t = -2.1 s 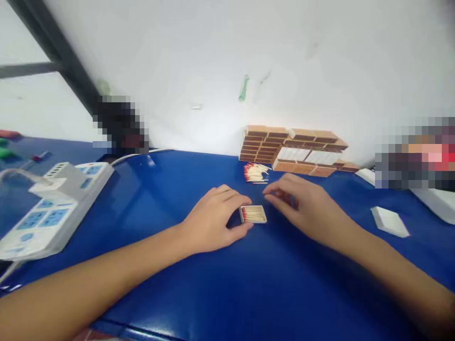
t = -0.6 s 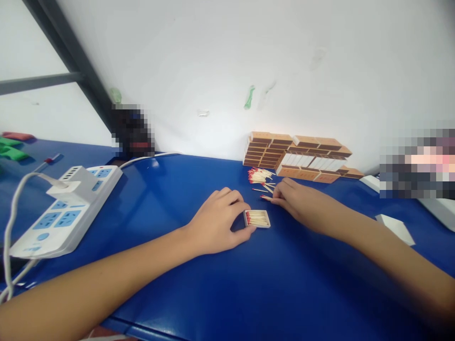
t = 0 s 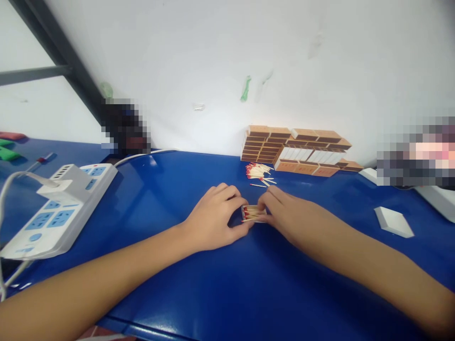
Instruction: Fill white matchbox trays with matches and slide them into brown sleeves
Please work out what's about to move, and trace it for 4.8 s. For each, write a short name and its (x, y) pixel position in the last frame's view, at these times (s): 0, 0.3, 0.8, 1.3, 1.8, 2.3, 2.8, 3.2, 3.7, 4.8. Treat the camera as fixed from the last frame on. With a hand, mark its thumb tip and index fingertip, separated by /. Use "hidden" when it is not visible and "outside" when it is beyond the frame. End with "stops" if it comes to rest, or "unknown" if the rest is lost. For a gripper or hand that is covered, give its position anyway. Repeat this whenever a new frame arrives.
left hand: (253, 223)/(250, 211) (255, 225)/(249, 208) (249, 219)/(244, 220) (250, 211)/(249, 210) (247, 210)/(247, 211) (250, 209)/(250, 211) (252, 213)/(252, 214) (255, 217)/(255, 219) (256, 227)/(252, 210) (256, 228)/(252, 212)
right hand: (261, 214)/(264, 217) (272, 216)/(272, 216) (267, 214)/(266, 221) (268, 209)/(264, 210) (259, 208)/(260, 212) (270, 201)/(271, 207) (268, 211)/(262, 214) (270, 215)/(262, 218) (267, 183)/(274, 181) (276, 183)/(278, 189)

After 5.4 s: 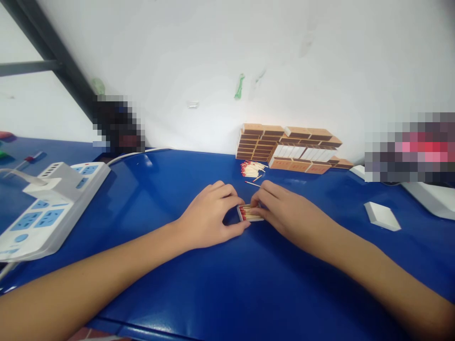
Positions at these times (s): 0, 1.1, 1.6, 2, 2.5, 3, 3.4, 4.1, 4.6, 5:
red-tipped match: hidden (253, 184) (253, 184) (253, 184) (253, 184) (258, 183) (260, 186) (252, 210) hidden hidden
red-tipped match: hidden hidden (264, 192) (250, 208) hidden hidden hidden hidden hidden hidden
right hand: (255, 206)/(256, 209) (266, 187)/(263, 185) (267, 191)/(270, 196) (253, 211)/(254, 216) (257, 185)/(259, 185) (263, 180)/(260, 181) (266, 183)/(268, 189) (260, 207)/(262, 212) (257, 209)/(252, 213) unknown

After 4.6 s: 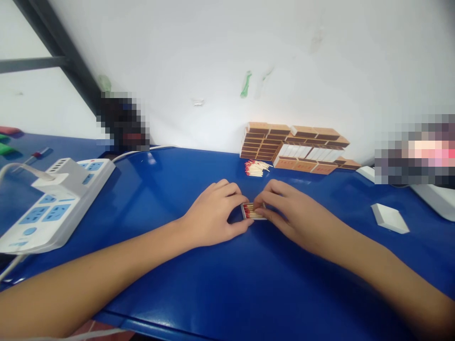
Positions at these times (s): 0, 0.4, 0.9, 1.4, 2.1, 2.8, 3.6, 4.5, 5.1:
white matchbox tray: (255, 211) (257, 212) (257, 210) (256, 212) (259, 211) (269, 200) (278, 196) (279, 192) (285, 195)
brown matchbox sleeve: (347, 162) (347, 162) (357, 158) (416, 124) (271, 185) (251, 177) (255, 190) (258, 187) (260, 190)
left hand: (253, 221)/(250, 207) (255, 221)/(254, 206) (255, 221)/(254, 206) (256, 221)/(255, 198) (255, 200)/(251, 183) (242, 186)/(237, 173) (242, 198)/(244, 184) (245, 193)/(246, 181) (247, 195)/(248, 183)

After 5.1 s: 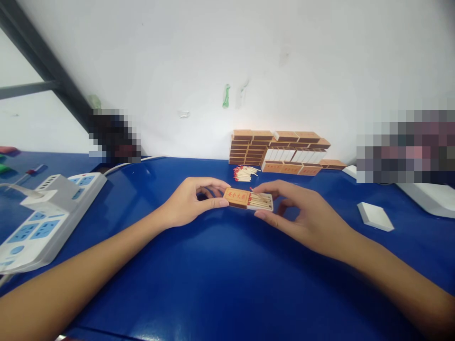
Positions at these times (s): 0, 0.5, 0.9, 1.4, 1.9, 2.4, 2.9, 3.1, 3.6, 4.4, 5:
white matchbox tray: (260, 202) (261, 213) (257, 211) (258, 201) (258, 201) (240, 196) (234, 197) (235, 197) (238, 190) (269, 120) hidden
brown matchbox sleeve: (237, 198) (240, 204) (239, 205) (236, 198) (239, 199) (240, 195) (239, 198) (240, 197) (238, 191) (266, 124) (263, 129)
left hand: (231, 203)/(233, 190) (233, 210)/(235, 195) (233, 210)/(234, 195) (230, 203)/(231, 192) (234, 204)/(233, 195) (237, 207)/(231, 189) (236, 208)/(235, 187) (236, 211)/(235, 192) (234, 205)/(230, 187) (261, 130)/(258, 122) (240, 193)/(242, 183)
right hand: (260, 213)/(253, 195) (259, 202)/(258, 208) (263, 214)/(261, 216) (260, 210)/(256, 199) (258, 209)/(247, 193) (252, 216)/(246, 180) (246, 223)/(248, 183) (246, 221)/(249, 182) (253, 211)/(242, 178) (286, 179)/(275, 177) (406, 159)/(430, 168)

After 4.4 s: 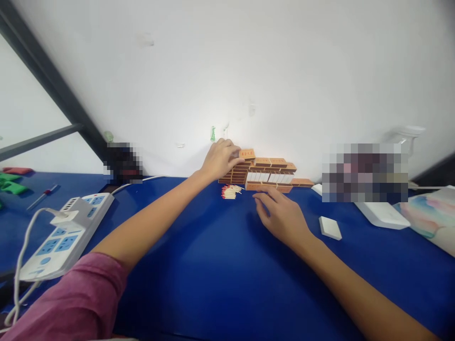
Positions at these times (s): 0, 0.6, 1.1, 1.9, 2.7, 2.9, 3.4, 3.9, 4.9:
white matchbox tray: (318, 189) (318, 189) (318, 189) (261, 213) (228, 229) (227, 225) stops
small bunch of matches: hidden hidden hidden hidden hidden hidden hidden (227, 194) (238, 207)
left hand: (241, 159)/(240, 153) (223, 212)/(226, 204) (211, 212)/(215, 205) (224, 234)/(225, 218) (226, 236)/(225, 225) (225, 232)/(223, 222) (223, 229)/(219, 219) stops
right hand: (259, 200)/(253, 198) (353, 182)/(371, 189) unknown

